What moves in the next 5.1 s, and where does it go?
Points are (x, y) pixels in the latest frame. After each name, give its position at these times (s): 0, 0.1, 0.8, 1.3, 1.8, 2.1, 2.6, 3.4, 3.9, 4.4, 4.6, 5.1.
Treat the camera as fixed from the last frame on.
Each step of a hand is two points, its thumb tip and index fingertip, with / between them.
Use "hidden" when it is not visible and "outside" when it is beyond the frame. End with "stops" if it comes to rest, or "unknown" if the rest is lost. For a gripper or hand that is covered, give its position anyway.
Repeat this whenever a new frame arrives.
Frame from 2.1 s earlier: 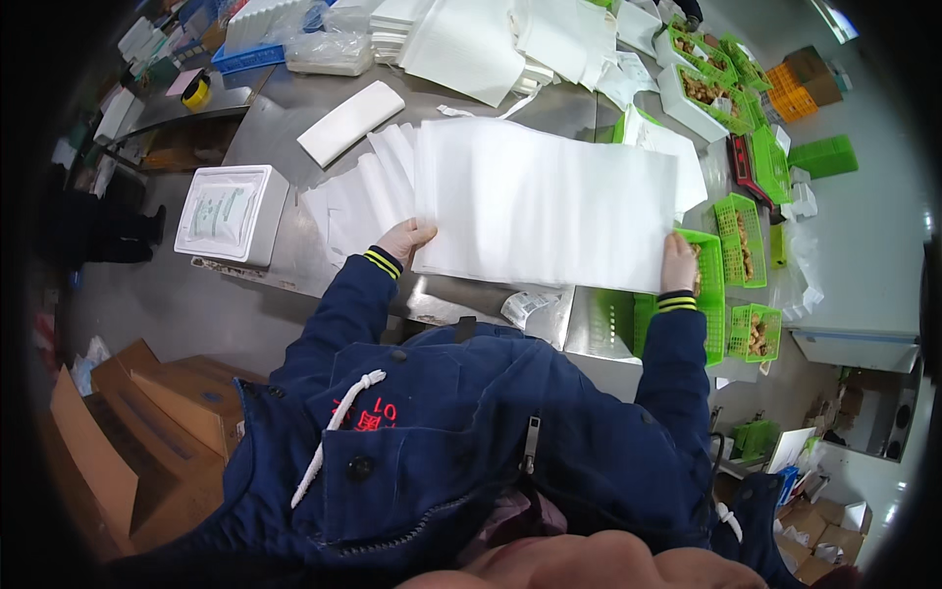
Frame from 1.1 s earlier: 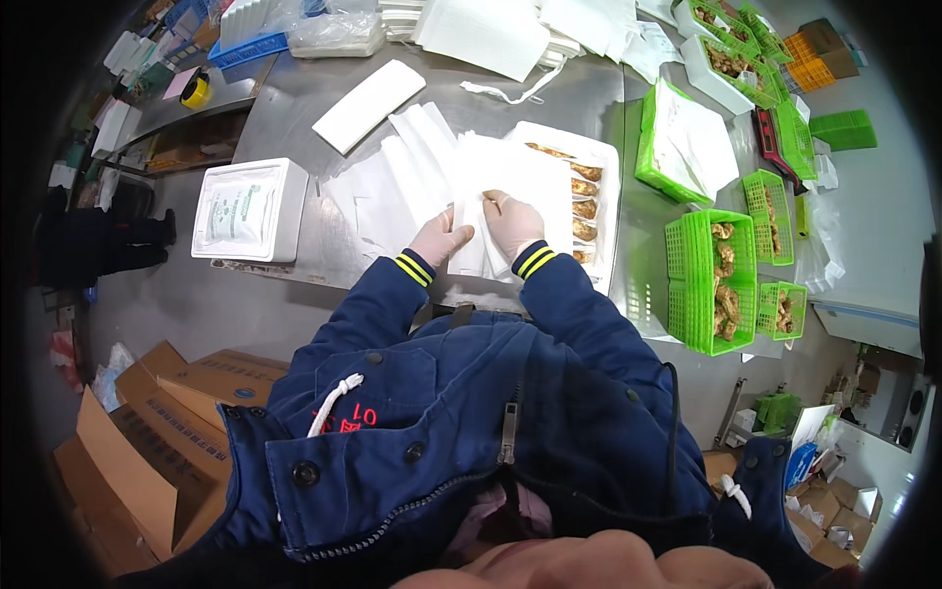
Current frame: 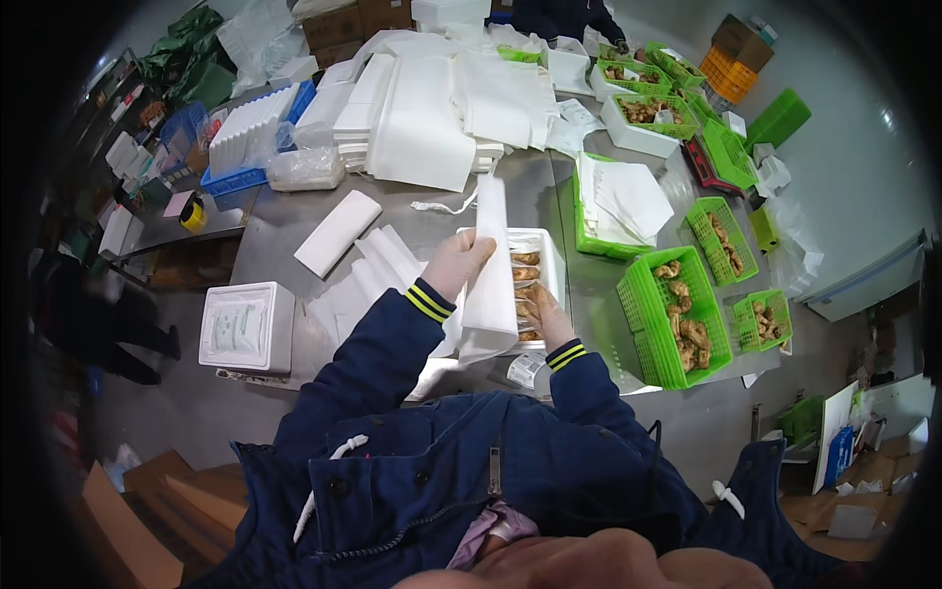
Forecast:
white foam sheet: (489, 272) (503, 247) (481, 307) (455, 307) (474, 304) (466, 313) (452, 311) (442, 295) (410, 299) (393, 299) (410, 300) (497, 300)
left hand: (492, 243)/(501, 243) (499, 225)/(510, 221) (449, 312)/(452, 312) (443, 297)/(451, 303) (444, 293)/(464, 292) (446, 295)/(458, 288) (447, 310)/(439, 300) (428, 277)/(448, 273) (397, 282)/(413, 274) (377, 278)/(389, 268) (392, 267)/(407, 259) (502, 265)/(500, 271)
right hand: (542, 290)/(530, 288) (545, 284)/(515, 288) (524, 298)/(526, 293) (480, 307)/(480, 298) (494, 289)/(485, 282) (487, 296)/(492, 277) (461, 323)/(462, 319) (447, 304)/(454, 287) (431, 308)/(431, 278) (420, 323)/(415, 290) (429, 313)/(426, 313) (498, 327)/(508, 309)

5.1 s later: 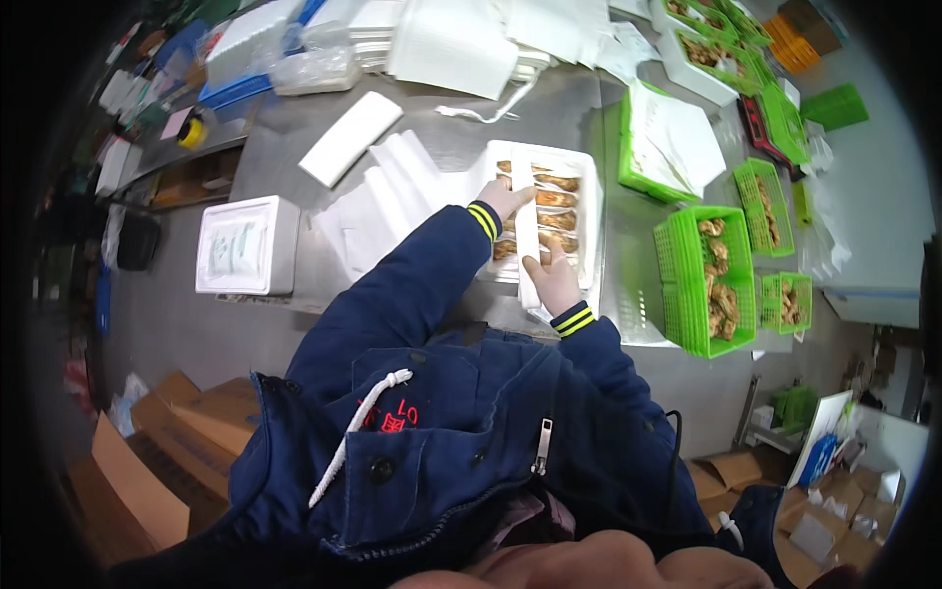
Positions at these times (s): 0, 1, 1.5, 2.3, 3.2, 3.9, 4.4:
left hand: (536, 189)/(531, 195) (531, 207)/(540, 179) (544, 259)/(542, 228) (679, 399)/(697, 370) (449, 271)/(452, 267) (435, 292)/(422, 293) (433, 303)/(429, 304)
right hand: (524, 259)/(536, 239) (529, 279)/(525, 267) (544, 204)/(543, 181) (561, 99)/(554, 93) (879, 145)/(863, 126) (557, 57)/(558, 52) (533, 44)/(538, 40)

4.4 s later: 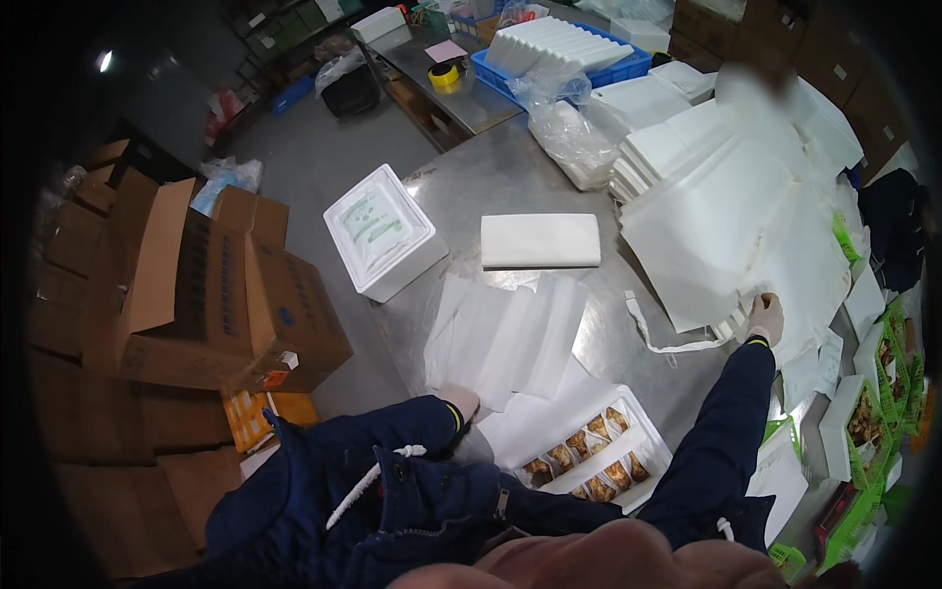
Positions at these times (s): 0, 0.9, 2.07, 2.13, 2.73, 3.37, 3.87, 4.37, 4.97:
long white paper sheet: hidden (801, 291) (624, 444) (627, 449) (599, 487) (674, 387) (649, 406) (730, 405) (661, 423)
left hand: (471, 417)/(468, 413) (471, 414)/(467, 412) (536, 429)/(550, 441) (555, 432)/(564, 441) (554, 474)/(568, 470) (638, 380)/(653, 352) (664, 374)/(681, 396) (778, 364)/(790, 366) (613, 423)/(617, 416)
right hand: (758, 298)/(765, 296) (785, 307)/(787, 305) (564, 463)/(581, 453) (556, 469)/(573, 458) (593, 545)/(596, 533) (718, 479)/(705, 449) (664, 442)/(662, 443) (777, 494)/(789, 475) (648, 478)/(651, 470)

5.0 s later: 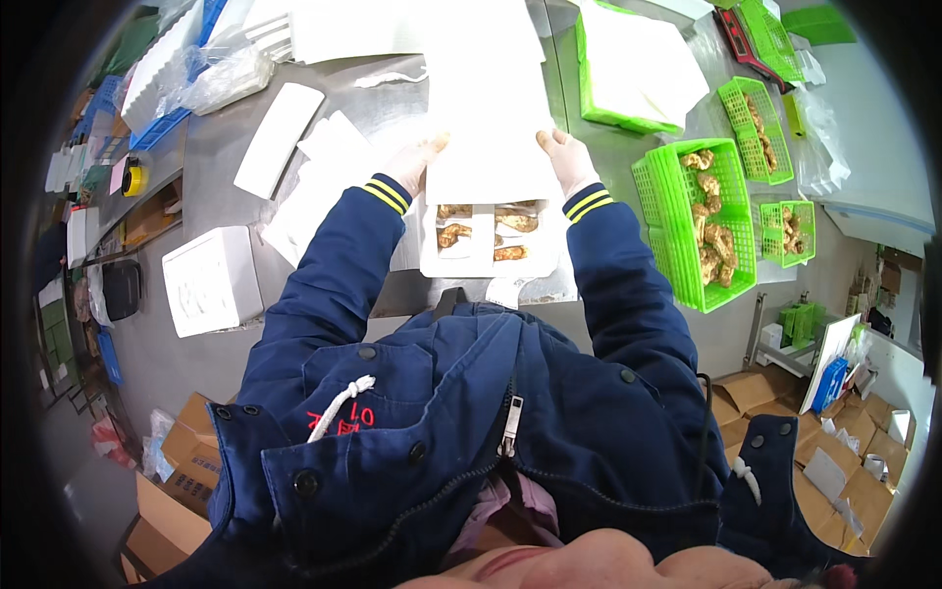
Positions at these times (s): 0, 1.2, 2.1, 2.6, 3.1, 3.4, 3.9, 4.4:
long white paper sheet: (486, 96) (494, 142) (504, 177) (506, 167) (494, 160) stops
slender brown mushroom: hidden hidden hidden hidden (653, 188) (653, 188) (653, 188) (687, 189)
left hand: (452, 135)/(455, 133) (440, 227)/(442, 198) (433, 263)/(444, 249) (457, 271)/(468, 250) (447, 263)/(459, 243) (443, 260)/(457, 243) (447, 260)/(458, 244) (465, 266)/(476, 250)
right hand: (538, 133)/(537, 130) (538, 238)/(539, 211) (503, 288)/(492, 259) (525, 267)/(511, 245) (657, 259)/(662, 240) (698, 236)/(703, 220) (660, 200)/(660, 182) (675, 188)/(684, 178)

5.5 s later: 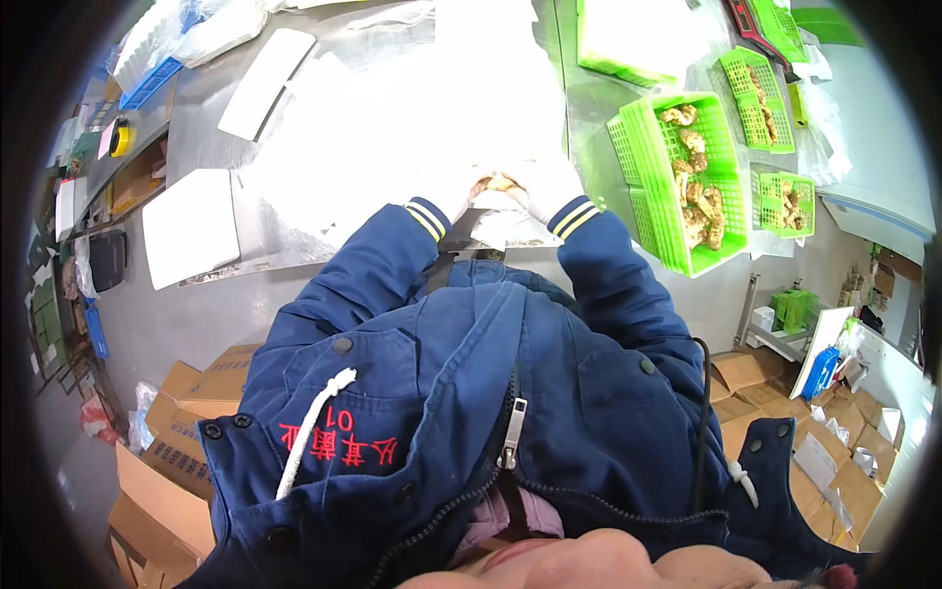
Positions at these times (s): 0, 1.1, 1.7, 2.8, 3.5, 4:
slender brown mushroom: (496, 183) (450, 182) (450, 185) (445, 187) stops
left hand: (485, 178)/(493, 166) (427, 180)/(436, 169) (426, 188)/(435, 173) (446, 159)/(438, 157) (458, 140)/(456, 147) (443, 154)/(440, 169)
right hand: (507, 182)/(505, 166) (461, 186)/(456, 168) (457, 185)/(452, 177) (511, 170)/(511, 156) stops

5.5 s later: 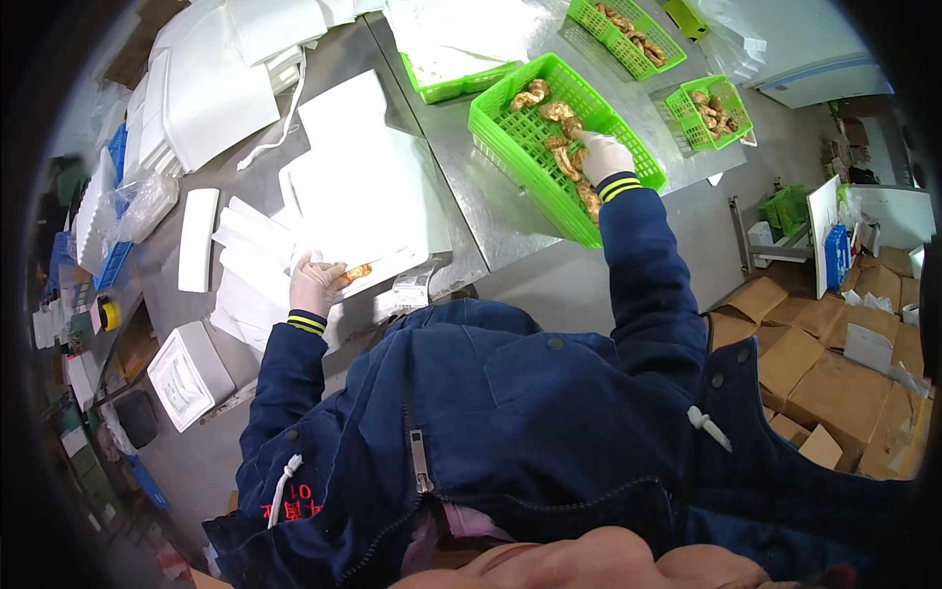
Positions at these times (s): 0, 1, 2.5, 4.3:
slender brown mushroom: (350, 275) (361, 270) (370, 267) (360, 275)
brown mushroom: (564, 156) (506, 144) (402, 238) (409, 246)
left hand: (344, 280)/(343, 269) (352, 277)/(351, 266) (363, 268)/(360, 260) (347, 234)/(346, 227)
right hand: (589, 149)/(574, 131) (518, 131)/(529, 119) (396, 229)/(390, 215) (404, 215)/(407, 211)

